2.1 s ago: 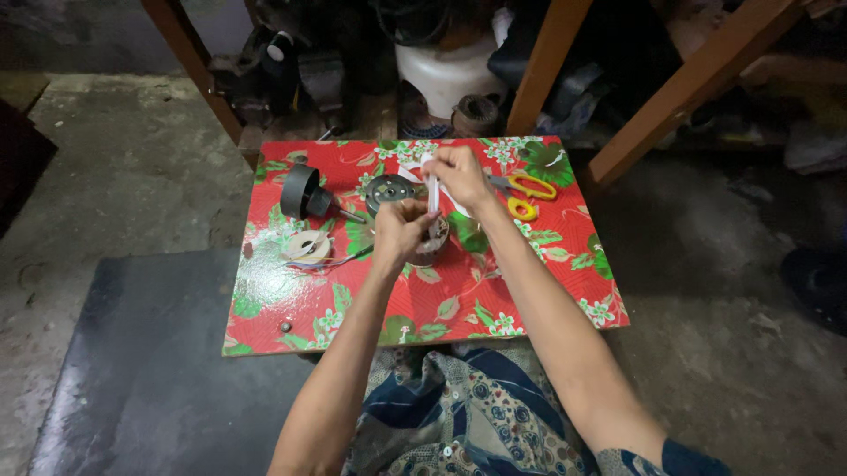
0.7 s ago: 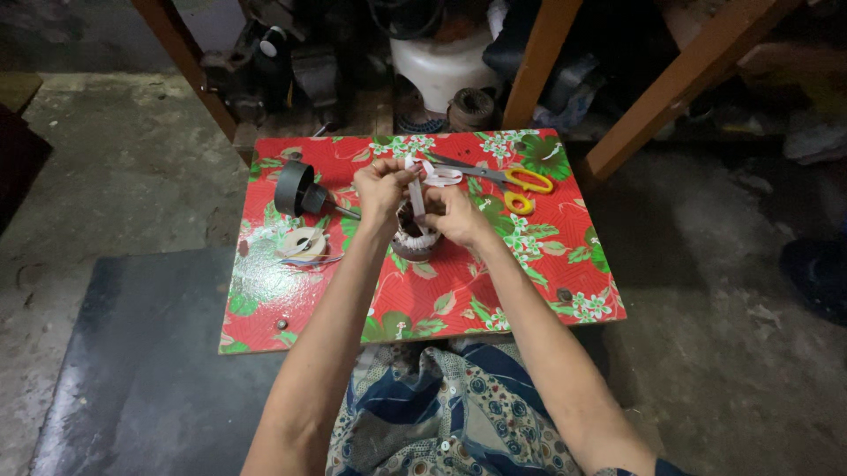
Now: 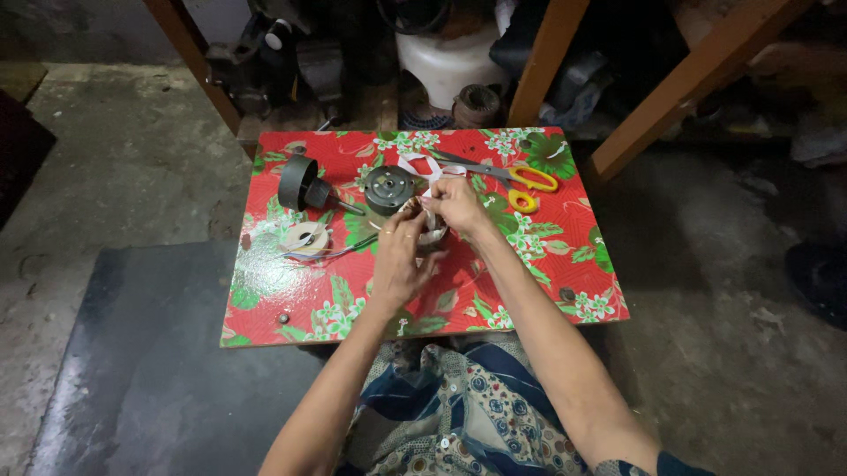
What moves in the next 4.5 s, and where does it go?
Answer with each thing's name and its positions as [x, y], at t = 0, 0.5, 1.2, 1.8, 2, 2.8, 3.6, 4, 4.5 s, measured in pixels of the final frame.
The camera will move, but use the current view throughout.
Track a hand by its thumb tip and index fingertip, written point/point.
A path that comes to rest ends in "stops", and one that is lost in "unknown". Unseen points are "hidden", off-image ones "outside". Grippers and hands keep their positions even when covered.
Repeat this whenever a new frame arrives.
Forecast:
left hand: [430, 249]/[422, 214] [438, 254]/[431, 236] [435, 241]/[434, 241] [436, 248]/[433, 244] [438, 249]/[435, 244] [439, 246]/[434, 240] [438, 230]/[434, 221] [438, 227]/[431, 222] [438, 231]/[428, 226]
right hand: [422, 201]/[429, 207] [435, 204]/[443, 212] [434, 201]/[443, 209] [436, 197]/[447, 210] [436, 197]/[451, 212] [440, 196]/[448, 206] [430, 202]/[438, 211] stops

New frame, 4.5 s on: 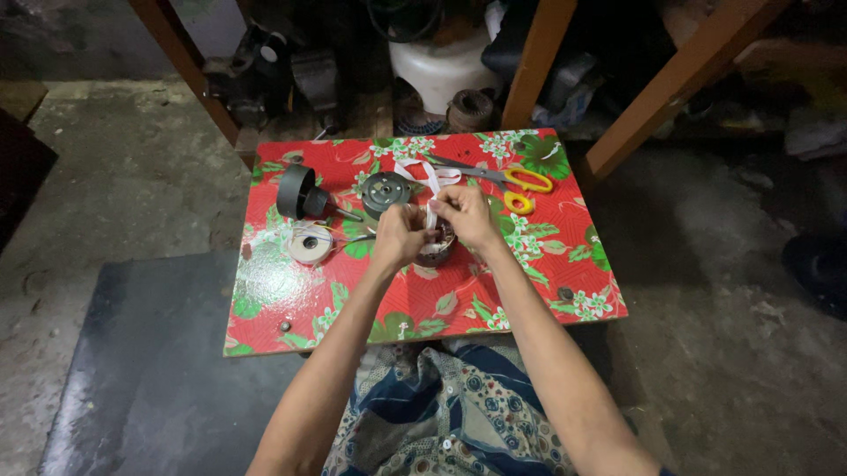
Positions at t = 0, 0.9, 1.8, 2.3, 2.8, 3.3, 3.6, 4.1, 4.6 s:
left hand: [435, 234]/[425, 229] [424, 194]/[422, 194] [417, 219]/[415, 201] [421, 254]/[430, 238] [413, 256]/[435, 243] [421, 254]/[429, 247] [424, 255]/[431, 250] [425, 250]/[428, 245] [430, 220]/[409, 214]
right hand: [430, 204]/[433, 209] [427, 224]/[428, 205] [425, 209]/[433, 212] [424, 206]/[434, 215] [423, 208]/[434, 217] [424, 204]/[434, 213] [426, 204]/[437, 214] [425, 200]/[432, 211] [421, 198]/[427, 205]

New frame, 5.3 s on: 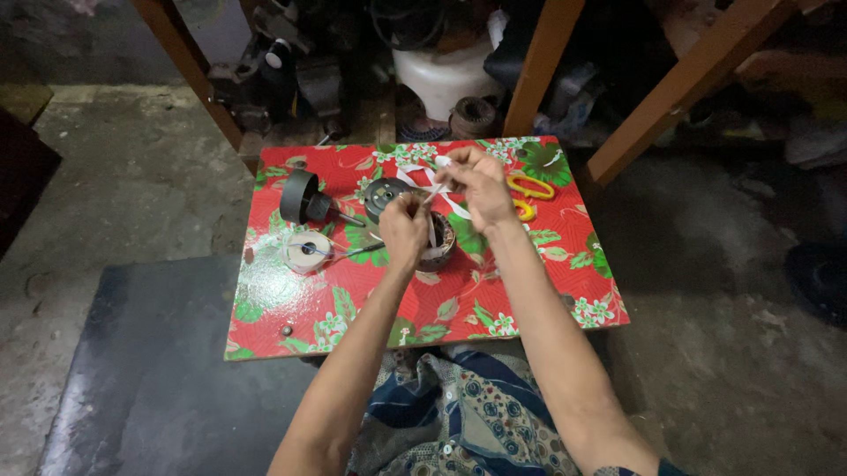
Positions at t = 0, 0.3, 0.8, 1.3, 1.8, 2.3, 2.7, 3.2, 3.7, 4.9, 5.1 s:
white ribbon: [435, 186] [450, 185] [473, 239] [492, 241] [474, 258] [474, 261] [476, 263] [477, 267] [461, 243] [456, 239] [457, 238]
right hand: [449, 163]/[448, 159] [493, 159]/[488, 141] [547, 274]/[530, 270] [521, 239]/[519, 231] [493, 213]/[480, 204] [504, 196]/[509, 191] [513, 191]/[513, 192] [517, 218]/[505, 204] [470, 265]/[468, 257] [461, 270]/[461, 265] [460, 267]/[463, 264]

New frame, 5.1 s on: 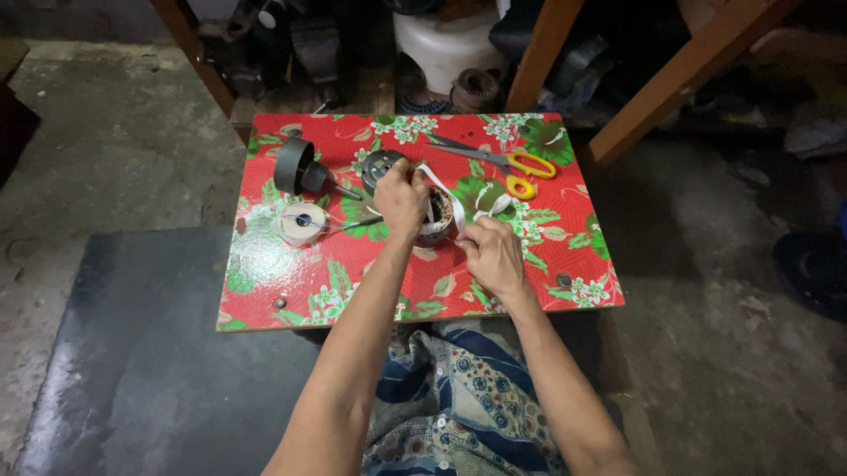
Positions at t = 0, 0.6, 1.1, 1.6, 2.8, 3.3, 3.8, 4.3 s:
right hand: [461, 241]/[463, 238] [459, 239]/[460, 235] [457, 234]/[463, 233] [451, 240]/[455, 245] [448, 240]/[456, 250] [445, 241]/[454, 248] [443, 240]/[449, 243] [452, 244]/[456, 250]

